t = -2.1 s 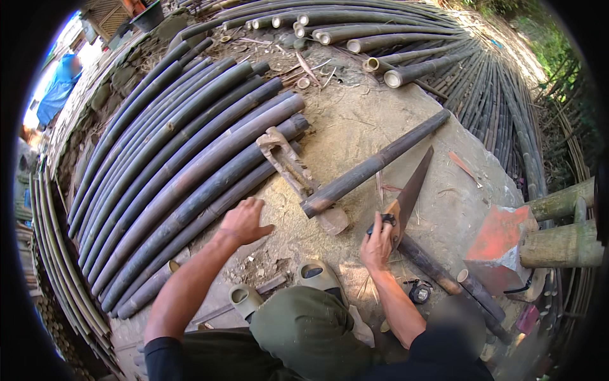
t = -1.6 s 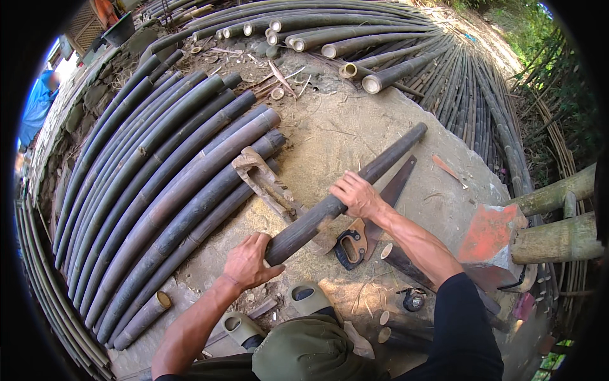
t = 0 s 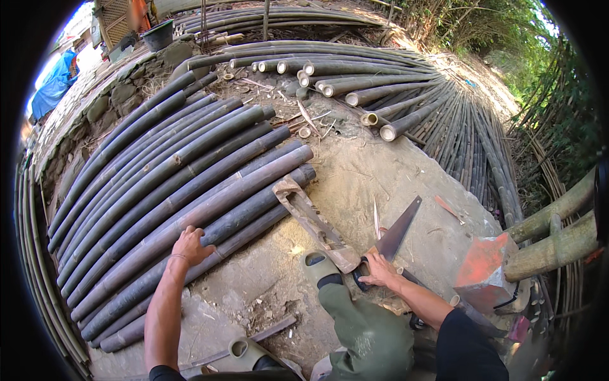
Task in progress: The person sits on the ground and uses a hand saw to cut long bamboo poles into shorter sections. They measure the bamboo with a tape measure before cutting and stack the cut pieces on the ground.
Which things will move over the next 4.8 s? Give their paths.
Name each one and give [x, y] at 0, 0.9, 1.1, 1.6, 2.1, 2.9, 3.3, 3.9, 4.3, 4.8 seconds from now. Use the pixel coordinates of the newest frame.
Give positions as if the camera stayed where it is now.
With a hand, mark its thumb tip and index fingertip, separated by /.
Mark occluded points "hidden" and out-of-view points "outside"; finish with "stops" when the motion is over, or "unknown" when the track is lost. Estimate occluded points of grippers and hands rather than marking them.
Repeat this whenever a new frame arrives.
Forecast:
long dark bamboo pole: [407, 102] [407, 102] [407, 102] [393, 103] [393, 109] [413, 103] [420, 146] [414, 172] [373, 189] [328, 251]
left hand: [213, 249]/[203, 235] [305, 176]/[289, 159] [304, 171]/[287, 152] [306, 174]/[290, 152] [307, 176]/[291, 154] [309, 173]/[293, 151] [306, 169]/[291, 148] [364, 209]/[342, 207] [318, 270]/[304, 249] [253, 319]/[243, 302]
right hand: [361, 280]/[367, 255] [347, 273]/[349, 256] [351, 186]/[359, 179] [362, 126]/[368, 125] [362, 137]/[372, 124] [394, 129]/[399, 117] [394, 218]/[411, 200] [374, 224]/[372, 226] [290, 306]/[294, 297] [378, 292]/[380, 284]

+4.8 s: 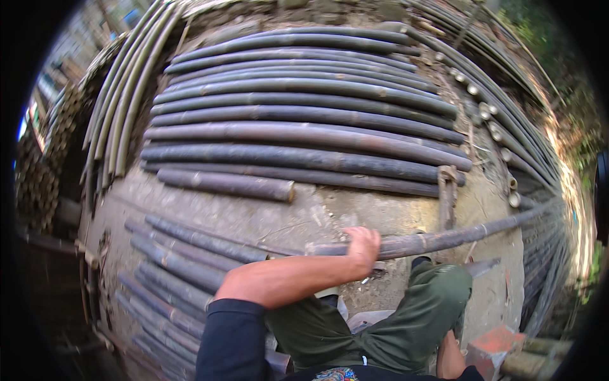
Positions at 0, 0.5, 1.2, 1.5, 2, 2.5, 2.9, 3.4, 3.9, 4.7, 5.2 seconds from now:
long dark bamboo pole: [442, 240] [434, 245] [465, 225] [452, 227] [458, 221] [478, 226] [480, 227] [440, 212] [409, 224] [342, 177] [348, 153]
thin flat bamboo slat: [247, 244] [247, 244] [247, 244] [247, 244] [247, 244] [247, 244] [247, 244] [247, 244] [247, 244] [268, 235] [272, 228]
left hand: [369, 247]/[372, 229] [418, 240]/[415, 234] [336, 235]/[347, 212] [310, 243]/[320, 217] [375, 232]/[390, 207] [425, 244]/[424, 228] [415, 244]/[414, 225] [227, 217]/[236, 192] [266, 232]/[268, 210] [273, 185]/[262, 153] [191, 210]/[205, 206]
right hand: [438, 297]/[442, 293] [418, 320]/[422, 315] [414, 339]/[425, 332] [432, 312]/[443, 303] [430, 334]/[443, 329] [422, 336]/[433, 334] [425, 329]/[438, 325] [440, 312]/[455, 304] [443, 255]/[449, 237] [392, 254]/[400, 247] [431, 257]/[436, 237]

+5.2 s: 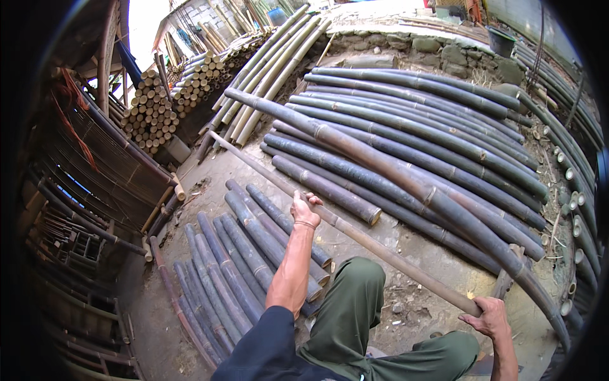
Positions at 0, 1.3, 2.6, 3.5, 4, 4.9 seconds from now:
hand saw: [490, 365] [490, 365] [490, 365] outside [516, 363] outside
long dark bamboo pole: [433, 197] [443, 198] [506, 268] [508, 276] [498, 281] [509, 288]
thin flat bamboo slat: [347, 229] [426, 195] [477, 224] [469, 224] [451, 233] [390, 216]
notched wooden support block: [502, 284] [502, 284] [496, 301] [505, 298] stops
left hand: [294, 189]/[306, 192] [384, 150]/[390, 157] [455, 232]/[477, 206] [451, 230]/[466, 211] [440, 242]/[454, 226] [501, 298]/[505, 285]
right hand: [459, 322]/[474, 306] [521, 300]/[528, 290] [477, 330]/[489, 327] outside outside outside

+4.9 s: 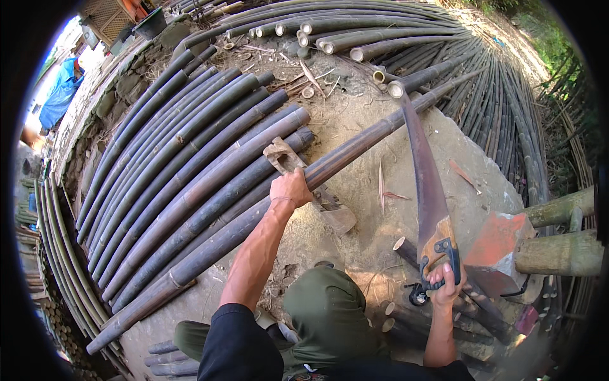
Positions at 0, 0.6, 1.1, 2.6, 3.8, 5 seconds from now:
hand saw: [431, 200] [370, 242] [351, 244] [347, 268] [326, 244] [313, 230]
long dark bamboo pole: [314, 175] [294, 222] [308, 222] [311, 209] [312, 203] [316, 204]
left hand: [306, 201]/[297, 188] [263, 252]/[257, 230] [298, 241]/[283, 233] [290, 234]/[281, 222] [289, 234]/[282, 224] [291, 240]/[281, 225]
right hand: [446, 272]/[442, 266] [400, 306]/[408, 279] [388, 292]/[389, 269] [379, 306]/[379, 287] [367, 295]/[368, 276] [347, 275]/[347, 252]

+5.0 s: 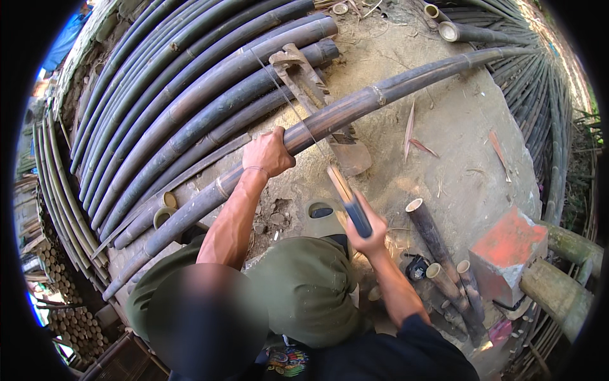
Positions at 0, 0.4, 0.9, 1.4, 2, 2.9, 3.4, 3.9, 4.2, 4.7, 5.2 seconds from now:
hand saw: [319, 152] [307, 129] [327, 163] [351, 198] [361, 217] [358, 175] [372, 207] [403, 197] [361, 172] [354, 160] [342, 147]
long dark bamboo pole: [328, 120] [332, 119] [358, 107] [364, 104] [364, 96] [392, 64] [394, 59] [402, 58] stops
left hand: [288, 159]/[279, 140] [286, 157]/[276, 143] [355, 132]/[350, 104] [363, 125]/[355, 98] [358, 121]/[351, 102] [353, 87]/[352, 66] [358, 85]/[353, 68] [360, 85]/[354, 69] [355, 84]/[351, 67] stops
right hand: [350, 219]/[357, 191] [336, 188]/[342, 158] [354, 232]/[361, 204] [377, 265]/[384, 240] [389, 283]/[394, 258] [389, 260]/[398, 232] [414, 299]/[424, 269] [453, 245]/[439, 244] [409, 208]/[396, 206] [386, 187]/[375, 175] [369, 173]/[357, 162]

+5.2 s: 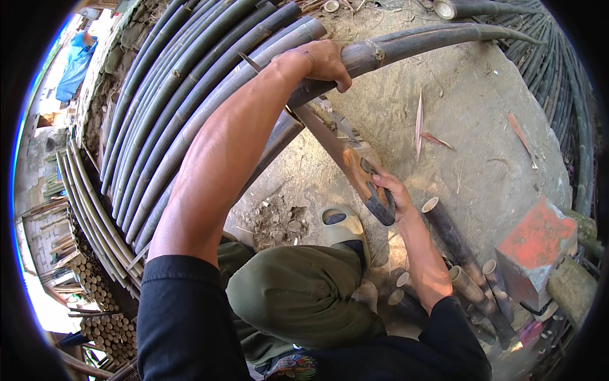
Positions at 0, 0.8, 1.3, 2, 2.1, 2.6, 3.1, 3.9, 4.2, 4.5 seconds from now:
hand saw: [341, 154] [434, 211] [382, 159] [459, 215] [468, 204] [370, 247] [163, 275] outside stops
long dark bamboo pole: [379, 51] [384, 48] [383, 47] [388, 42] [380, 45] [364, 51] stops
dark bamboo section: [249, 178] [249, 178] [249, 178] [249, 178] [249, 178] [213, 219] [215, 213] [205, 256] [192, 262] [194, 267]
left hand: [340, 87]/[336, 69] [348, 81]/[340, 61] [356, 81]/[343, 62] [365, 73]/[341, 52] [362, 60]/[327, 36] [291, 167]/[280, 138] [285, 160]/[274, 140] [288, 199]/[283, 182] [196, 221]/[189, 221] [185, 264]/[193, 254]
right hand: [374, 177]/[363, 165] [473, 265]/[460, 246] [424, 180]/[412, 170] [512, 278]/[505, 248] [509, 292]/[512, 255] [454, 335]/[517, 283] [401, 261]/[397, 200] [386, 218]/[366, 183] [336, 164]/[296, 148] [347, 155]/[307, 138]

